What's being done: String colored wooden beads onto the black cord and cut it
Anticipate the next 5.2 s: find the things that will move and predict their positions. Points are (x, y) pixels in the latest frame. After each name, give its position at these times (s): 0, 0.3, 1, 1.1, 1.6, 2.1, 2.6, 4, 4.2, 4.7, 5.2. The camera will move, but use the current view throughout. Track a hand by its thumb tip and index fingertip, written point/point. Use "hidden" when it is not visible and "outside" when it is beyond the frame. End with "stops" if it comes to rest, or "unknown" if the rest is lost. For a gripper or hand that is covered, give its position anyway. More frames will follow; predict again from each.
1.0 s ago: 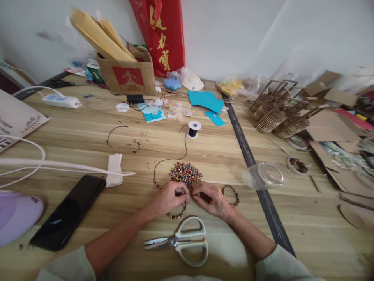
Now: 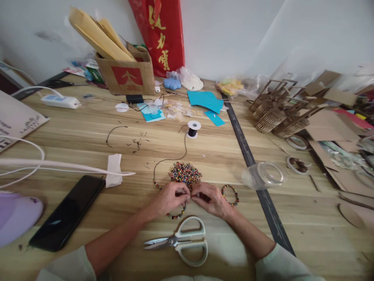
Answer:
right hand: (192, 198)/(192, 199) (192, 199)/(192, 200) (193, 200)/(191, 200) (193, 200)/(191, 201) (205, 180)/(203, 183) (204, 179)/(203, 181) (205, 177)/(204, 178) (204, 174)/(201, 175) (205, 175)/(204, 176) (197, 190)/(194, 194) (193, 190)/(189, 191)

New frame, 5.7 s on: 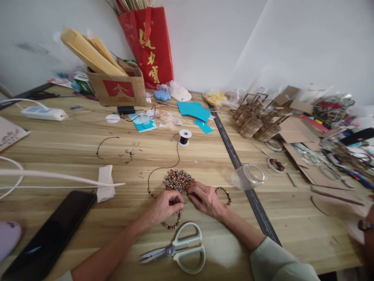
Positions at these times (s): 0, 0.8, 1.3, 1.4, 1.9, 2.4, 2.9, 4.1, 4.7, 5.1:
right hand: (190, 195)/(187, 196) (188, 196)/(185, 195) (183, 195)/(183, 194) (184, 195)/(183, 194) (185, 194)/(184, 195) (187, 194)/(186, 195) (187, 194)/(186, 194) (188, 204)/(187, 205) stops

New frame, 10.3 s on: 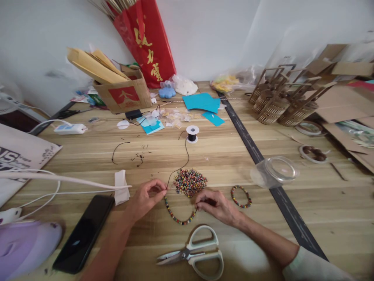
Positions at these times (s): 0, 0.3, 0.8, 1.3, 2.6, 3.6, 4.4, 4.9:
black cord strung with colored beads: (178, 221) (180, 221) (186, 217) (189, 214) (185, 215) (190, 211) (186, 213) (185, 216)
left hand: (165, 191)/(164, 193) (182, 199)/(180, 201) (190, 200)/(193, 203) (192, 204)/(193, 202) (189, 198)/(190, 203) (193, 201)/(193, 205) (192, 201)/(193, 205) (190, 197)/(189, 202)
right hand: (196, 204)/(196, 208) (195, 202)/(194, 202) (193, 201)/(194, 203) (194, 199)/(196, 204) (193, 199)/(193, 201) (195, 199)/(196, 204) (199, 192)/(201, 197) (195, 197)/(196, 199)

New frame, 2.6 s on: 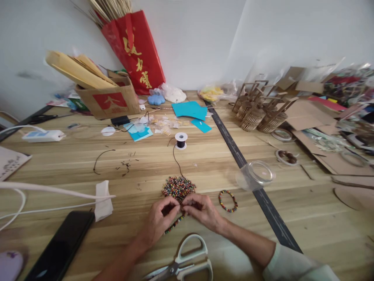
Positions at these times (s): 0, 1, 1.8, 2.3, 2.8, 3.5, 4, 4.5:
right hand: (182, 208)/(182, 209) (183, 207)/(185, 212) (187, 200)/(190, 205) (184, 205)/(185, 207) (183, 209)/(184, 209) (185, 203)/(189, 208) (185, 205)/(186, 208) (184, 210)/(182, 204)

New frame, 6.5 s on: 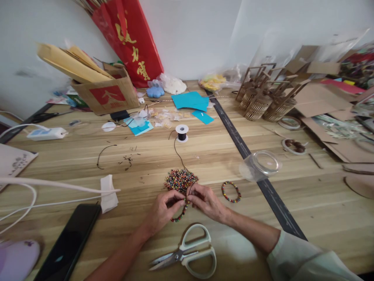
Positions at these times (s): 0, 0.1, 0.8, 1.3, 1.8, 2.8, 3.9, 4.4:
black cord strung with colored beads: (179, 218) (179, 218) (181, 220) (183, 222) (183, 221) (182, 224) (186, 215) (185, 207)
right hand: (186, 197)/(189, 201) (187, 196)/(190, 201) (188, 195)/(191, 200) (189, 193)/(191, 199) (188, 194)/(191, 199) (185, 201)/(186, 201) (190, 191)/(192, 195) (195, 184)/(195, 188)

